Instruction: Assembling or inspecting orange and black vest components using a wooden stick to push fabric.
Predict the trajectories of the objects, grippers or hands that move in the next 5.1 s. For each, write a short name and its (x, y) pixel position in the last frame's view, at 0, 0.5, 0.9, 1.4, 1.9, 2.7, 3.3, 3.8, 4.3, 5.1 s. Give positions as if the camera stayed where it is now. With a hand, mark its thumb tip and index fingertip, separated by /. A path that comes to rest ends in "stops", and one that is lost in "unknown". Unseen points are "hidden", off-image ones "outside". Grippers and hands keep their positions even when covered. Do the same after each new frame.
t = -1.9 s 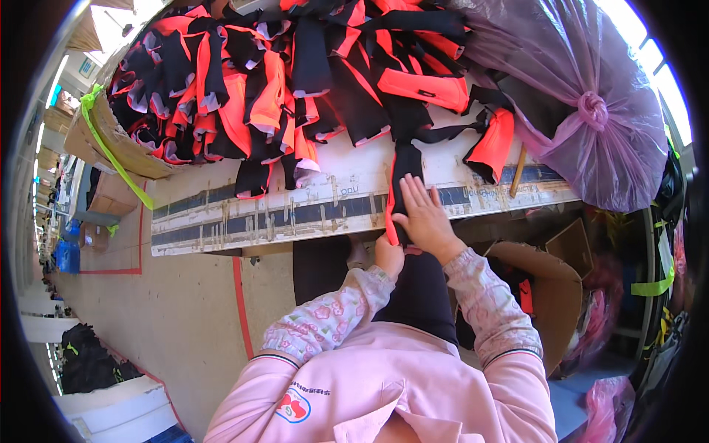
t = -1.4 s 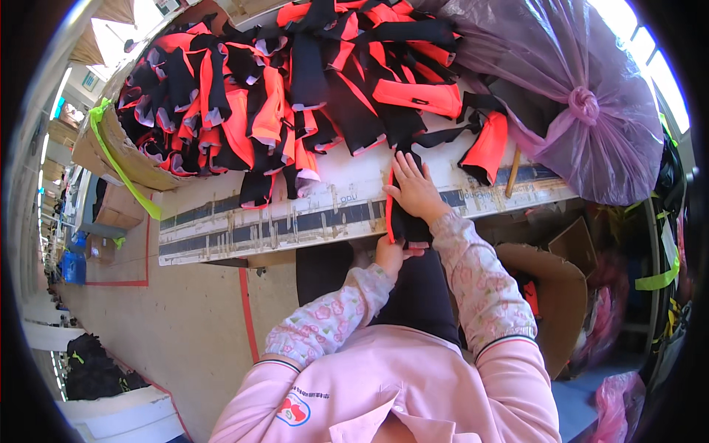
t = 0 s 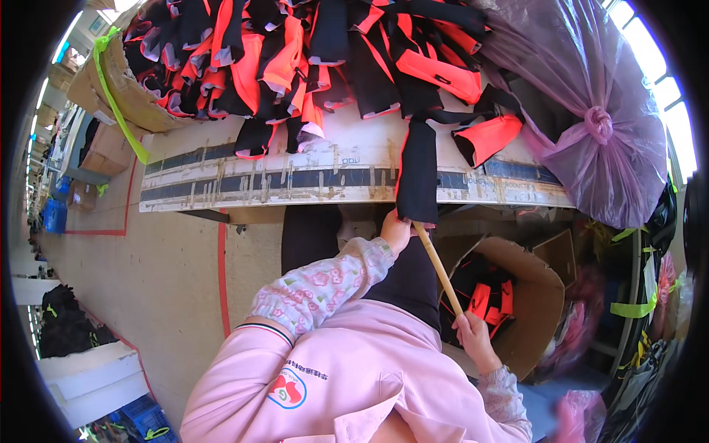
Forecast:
orange and black zip pouch: (418, 173) (412, 173) (408, 172) (412, 173) (411, 171) (380, 160) (376, 170) (383, 154) (391, 142) (401, 164)
wooden stick: (441, 274) (420, 225) (427, 245) (436, 265) (424, 218) (526, 146) stops
gray foam pad: hidden hidden hidden hidden hidden hidden hidden (541, 113) (437, 230) (405, 210)
left hand: (412, 211)/(422, 210) (419, 220)/(423, 222) (418, 214)/(426, 217) (418, 213)/(424, 214) (412, 212)/(418, 211) (390, 202)/(395, 199) (386, 215)/(395, 218) (396, 194)/(405, 191) (410, 189)/(422, 186) (421, 218)/(426, 216)
right hand: (461, 317)/(457, 330) (429, 239)/(425, 257) (436, 274)/(428, 290) (439, 306)/(428, 319) (421, 235)/(411, 248) (522, 172)/(525, 175) (517, 87)/(514, 84) (577, 130)/(575, 113) (450, 276)/(434, 275) (418, 215)/(418, 208)

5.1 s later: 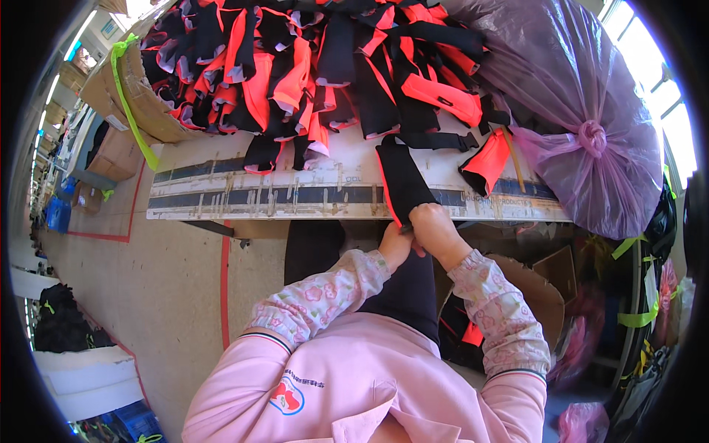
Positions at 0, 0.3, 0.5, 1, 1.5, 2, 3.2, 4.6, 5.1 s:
orange and black zip pouch: (403, 183) (407, 190) (400, 192) (415, 184) (399, 185) (390, 174) (393, 176) (429, 201) (402, 184)
left hand: (422, 235)/(427, 233) (411, 238)/(410, 225) (408, 241)/(406, 224) (408, 235)/(410, 233) (393, 231)/(395, 223) (394, 217)/(402, 226) (401, 220)/(403, 220) (412, 172)/(419, 168) (394, 160)/(396, 155)
right hand: (419, 232)/(419, 225) (401, 241)/(402, 243) (400, 245)/(400, 247) (395, 247)/(395, 253) (386, 231)/(388, 235) (421, 222)/(412, 196) (396, 197)/(399, 166) (442, 244)/(445, 228) (511, 192)/(515, 188)

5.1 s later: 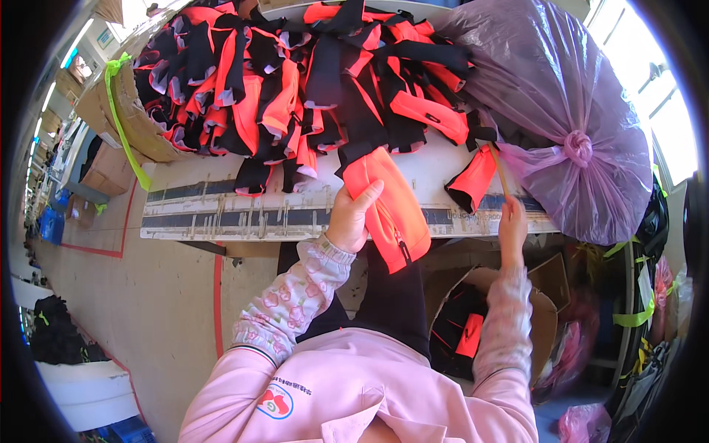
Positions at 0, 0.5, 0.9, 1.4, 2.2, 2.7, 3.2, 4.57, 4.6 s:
orange and black zip pouch: (387, 208) (357, 182) (371, 180) (383, 199) (415, 189) hidden hidden hidden hidden
wooden stick: (501, 175) (492, 192) (437, 276) (431, 278) (571, 272) (520, 232) (500, 182) (482, 189) (482, 189)
orange and black zip pouch: (473, 179) (473, 179) (473, 179) (473, 179) (473, 179) (473, 179) (440, 185) (409, 217) (409, 216)
left hand: (379, 186)/(382, 181) (327, 154)/(333, 149) (334, 146)/(347, 144) (360, 162)/(369, 159) (398, 181)/(408, 175) (452, 213)/(454, 187) (416, 204)/(423, 202) (406, 246)/(412, 243) (405, 246)/(412, 243)
right hand: (497, 208)/(501, 204) (498, 240)/(496, 245) (468, 315)/(466, 330) (460, 300)/(463, 311) (552, 321)/(544, 328) (532, 283)/(530, 288) (492, 220)/(498, 211) (414, 218)/(418, 196) (422, 211)/(428, 192)

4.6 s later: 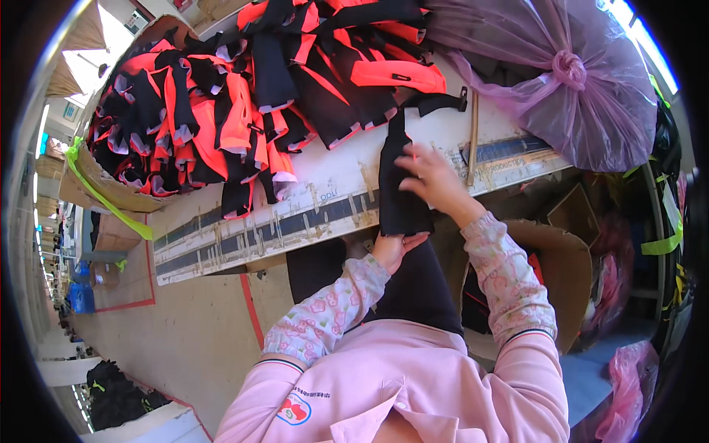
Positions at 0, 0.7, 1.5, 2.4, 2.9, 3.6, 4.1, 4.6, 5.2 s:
wooden stick: (473, 137) (477, 212) (431, 239) (434, 236) (491, 169) (470, 119) stops
orange and black zip pouch: (402, 188) (408, 187) (412, 184) (419, 179) (365, 164) (370, 171) (368, 172) (371, 159) (371, 170)
gray foam pad: hidden hidden hidden hidden hidden hidden hidden (434, 220) (414, 294)
left hand: (408, 221)/(415, 215) (415, 220)/(425, 214) (428, 234)/(435, 224) (423, 216)/(432, 218) (384, 203)/(392, 199) (388, 211)/(400, 212) (388, 213)/(401, 214) (382, 197)/(391, 192) (392, 204)/(402, 198)
right hand: (414, 180)/(415, 157) (508, 280)/(497, 280) (435, 245)/(434, 262) (437, 247)/(430, 260) (511, 230)/(510, 230) (525, 117)/(525, 116) (532, 99)/(533, 97) (517, 227)/(518, 216) (409, 228)/(426, 204)

